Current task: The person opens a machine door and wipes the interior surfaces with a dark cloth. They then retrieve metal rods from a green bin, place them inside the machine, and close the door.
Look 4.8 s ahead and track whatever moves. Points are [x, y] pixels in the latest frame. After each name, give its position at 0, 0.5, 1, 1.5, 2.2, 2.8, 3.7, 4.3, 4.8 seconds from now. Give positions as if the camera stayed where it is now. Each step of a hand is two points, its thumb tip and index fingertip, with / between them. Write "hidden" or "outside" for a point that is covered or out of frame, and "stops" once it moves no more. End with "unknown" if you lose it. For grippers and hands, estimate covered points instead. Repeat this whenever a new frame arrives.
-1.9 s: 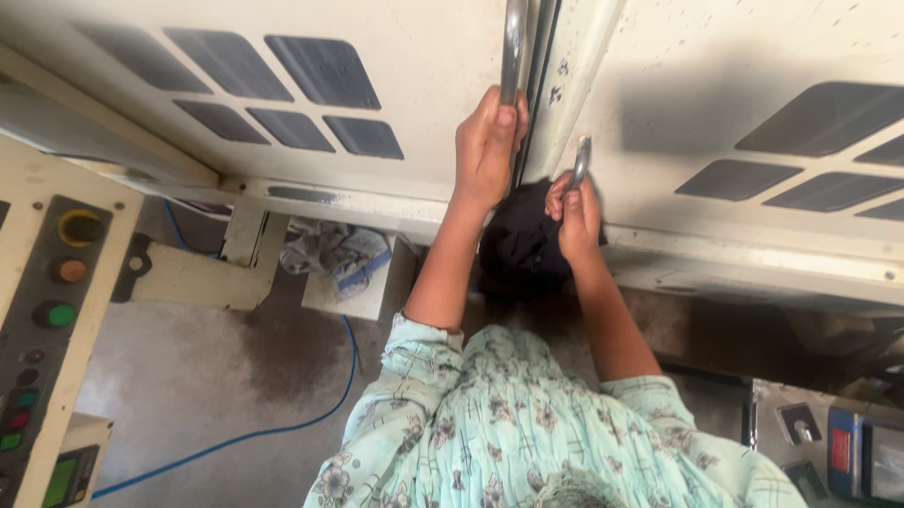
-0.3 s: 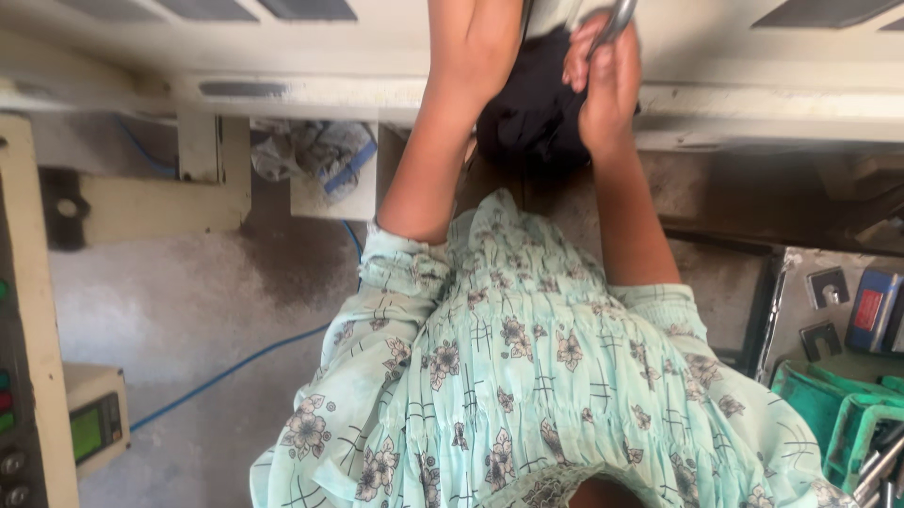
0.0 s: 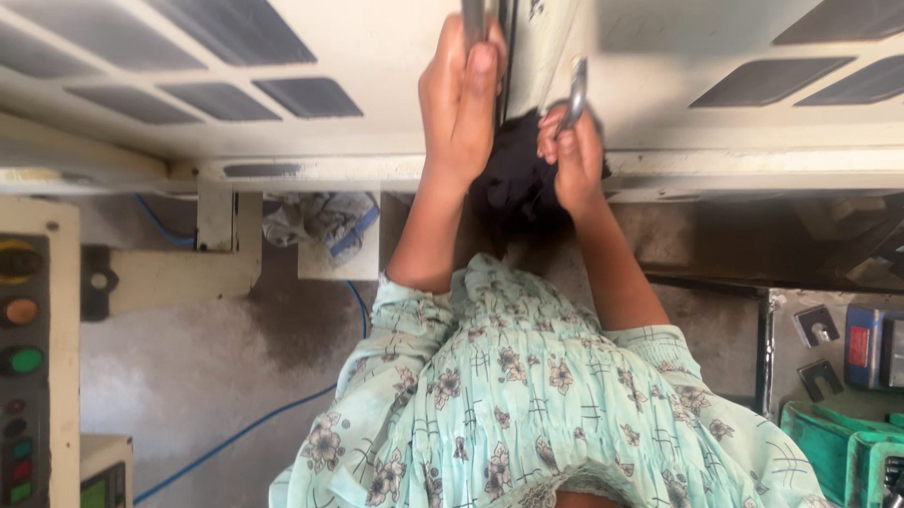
cream sliding door with long handle and warning label: [275, 73] [247, 31] [248, 27] [245, 32] [247, 39] [247, 36] [250, 39] outside outside
cream sliding door with short handle: [727, 73] [755, 42] [756, 46] [752, 50] [743, 52] [746, 55] [746, 61] [676, 65] [646, 57]
dark cloth: [525, 176] [518, 177] [516, 182] [517, 179] [517, 181] [515, 182] [511, 180] [534, 189] [545, 167]
left hand: [481, 46]/[502, 46] [481, 63]/[491, 67] [495, 77]/[487, 68] [507, 82]/[495, 58] [517, 75]/[501, 46] [525, 73]/[506, 41] [540, 102]/[528, 97] [567, 55]/[577, 39] [573, 29]/[580, 29]
right hand: [570, 137]/[545, 124] [559, 140]/[539, 131] [544, 148]/[539, 136] [544, 143]/[543, 132] [548, 141]/[546, 130] [543, 141]/[542, 127] [537, 142]/[539, 127] [576, 104]/[583, 86] [576, 94]/[584, 84]

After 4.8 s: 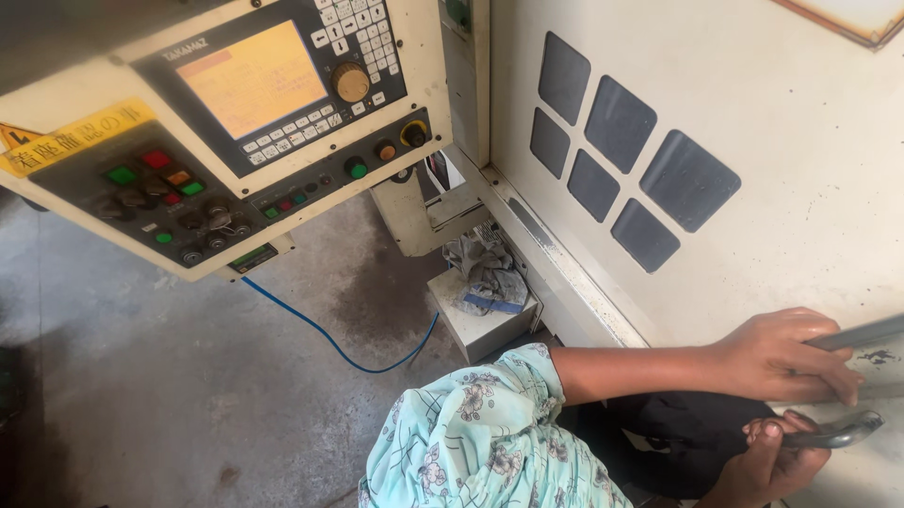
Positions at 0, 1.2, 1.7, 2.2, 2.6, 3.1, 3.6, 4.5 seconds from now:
cream sliding door with long handle and warning label: [692, 148] [731, 165] [664, 157] [644, 167] [640, 171] [642, 174] [648, 160] [665, 159]
cream sliding door with short handle: [869, 473] outside outside outside outside outside outside outside
dark cloth: [685, 437] [658, 432] [659, 424] [661, 424] [657, 420] [660, 417] stops
left hand: [841, 388]/[847, 395] [806, 387]/[818, 392] [774, 380]/[783, 388] [765, 385]/[775, 391] [769, 389]/[773, 394] [762, 380]/[771, 387] [753, 373]/[765, 380] [765, 390]/[778, 377]
right hand: [774, 425]/[786, 426] [762, 423]/[786, 415] [731, 419]/[748, 414] [724, 424]/[740, 417] [721, 424]/[737, 417] [717, 419]/[734, 412] [715, 412]/[731, 405] [718, 417]/[818, 453]

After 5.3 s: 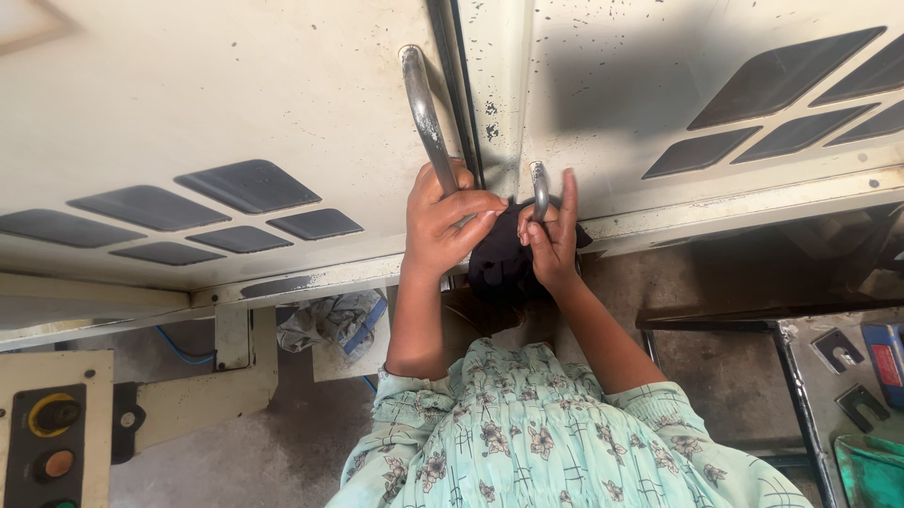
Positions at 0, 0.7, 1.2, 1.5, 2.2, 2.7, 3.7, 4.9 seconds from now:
cream sliding door with long handle and warning label: [251, 144] [248, 136] [241, 132] [239, 129] [228, 118] [227, 112] [231, 125] [268, 177]
cream sliding door with short handle: [706, 106] [722, 87] [724, 62] [725, 58] [731, 44] [787, 45] [796, 46] [742, 131]
dark cloth: [506, 255] [506, 261] [507, 262] [507, 260] [510, 256] [525, 256] [542, 254] [551, 253]
left hand: [497, 213]/[497, 200] [506, 210]/[502, 200] [507, 205]/[505, 195] [506, 200]/[502, 191] [496, 194]/[498, 185] [501, 201]/[498, 193] [503, 208]/[502, 202] [502, 211]/[501, 201]
right hand: [533, 225]/[561, 179] [526, 219]/[525, 195] [524, 219]/[523, 197] [524, 218]/[521, 198] [523, 205]/[518, 199] [558, 204]/[557, 198] [582, 203]/[580, 201] [599, 201]/[597, 198]

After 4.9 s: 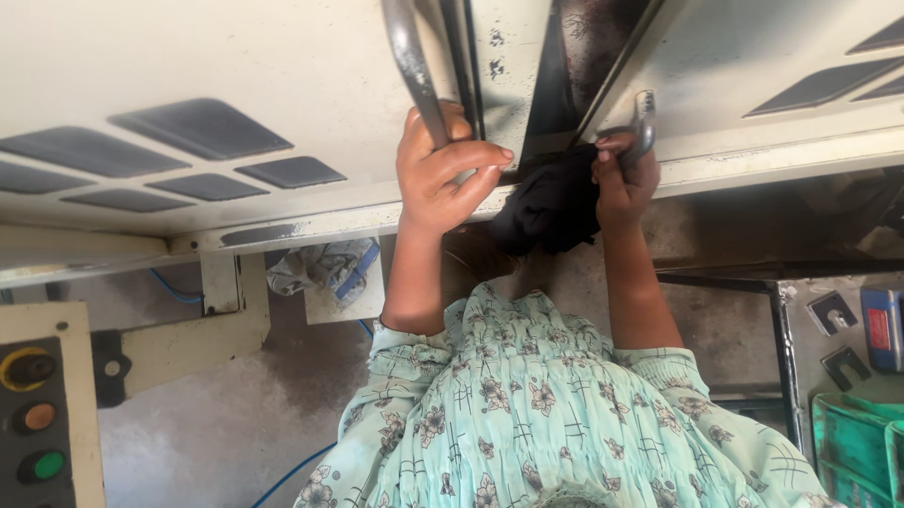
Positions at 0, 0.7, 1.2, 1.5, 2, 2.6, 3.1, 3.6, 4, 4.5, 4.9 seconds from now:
cream sliding door with short handle: [777, 73] [769, 74] [756, 81] [761, 79] [762, 76] [761, 78] [764, 72] [762, 76] [760, 78] stops

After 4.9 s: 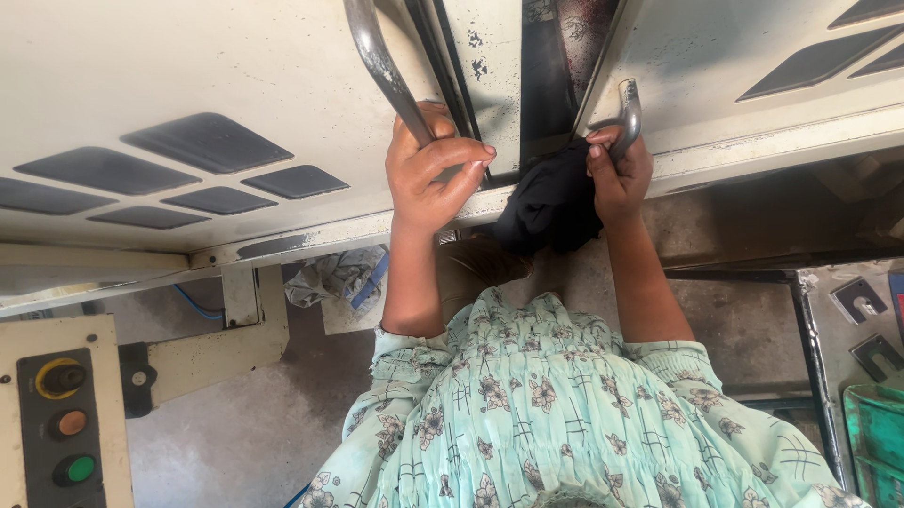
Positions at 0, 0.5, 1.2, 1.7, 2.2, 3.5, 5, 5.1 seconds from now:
cream sliding door with long handle and warning label: [230, 124] [231, 125] [228, 124] [222, 130] [226, 123] [226, 96] [218, 98] [218, 97]
cream sliding door with short handle: [756, 66] [757, 66] [753, 64] [750, 60] [790, 56] [814, 59] [822, 25] [820, 25]
dark cloth: [551, 202] [552, 202] [551, 203] [554, 201] [586, 195] [585, 197] [577, 195] [577, 198]
left hand: [488, 159]/[485, 148] [487, 160]/[484, 149] [487, 161]/[481, 150] [489, 155]/[486, 145] [499, 167]/[497, 158] [486, 171]/[483, 161] [485, 134]/[475, 116] [491, 134]/[474, 111]
right hand: [596, 143]/[596, 139] [598, 143]/[596, 139] [594, 143]/[592, 141] [600, 138]/[599, 138] [657, 131]/[659, 129] [641, 137]/[644, 136] [641, 127]/[643, 123] [637, 127]/[638, 122]

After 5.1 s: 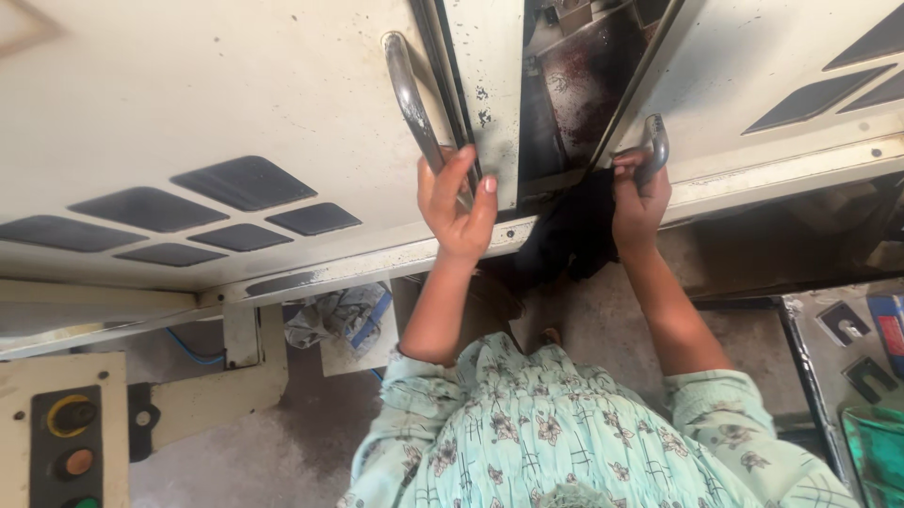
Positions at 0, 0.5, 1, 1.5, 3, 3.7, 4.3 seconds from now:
cream sliding door with long handle and warning label: [247, 144] [253, 157] [252, 156] [283, 148] [287, 168] [290, 160] [278, 158]
cream sliding door with short handle: [774, 79] [727, 78] [686, 80] [686, 75] [698, 118] [707, 127] [710, 61]
dark cloth: [571, 233] [539, 235] [513, 273] [524, 287] [515, 262] [522, 263] [526, 261]
left hand: [492, 175]/[476, 154] [502, 178]/[508, 166] [506, 190]/[509, 176] [548, 195]/[550, 181] [526, 135]/[500, 91] [528, 120]/[507, 73] [515, 149]/[493, 103]
right hand: [622, 167]/[622, 163] [559, 186]/[568, 182] [506, 201]/[512, 180] [550, 189]/[542, 183] [534, 182]/[525, 145] [546, 162]/[518, 156] [532, 189]/[505, 161]

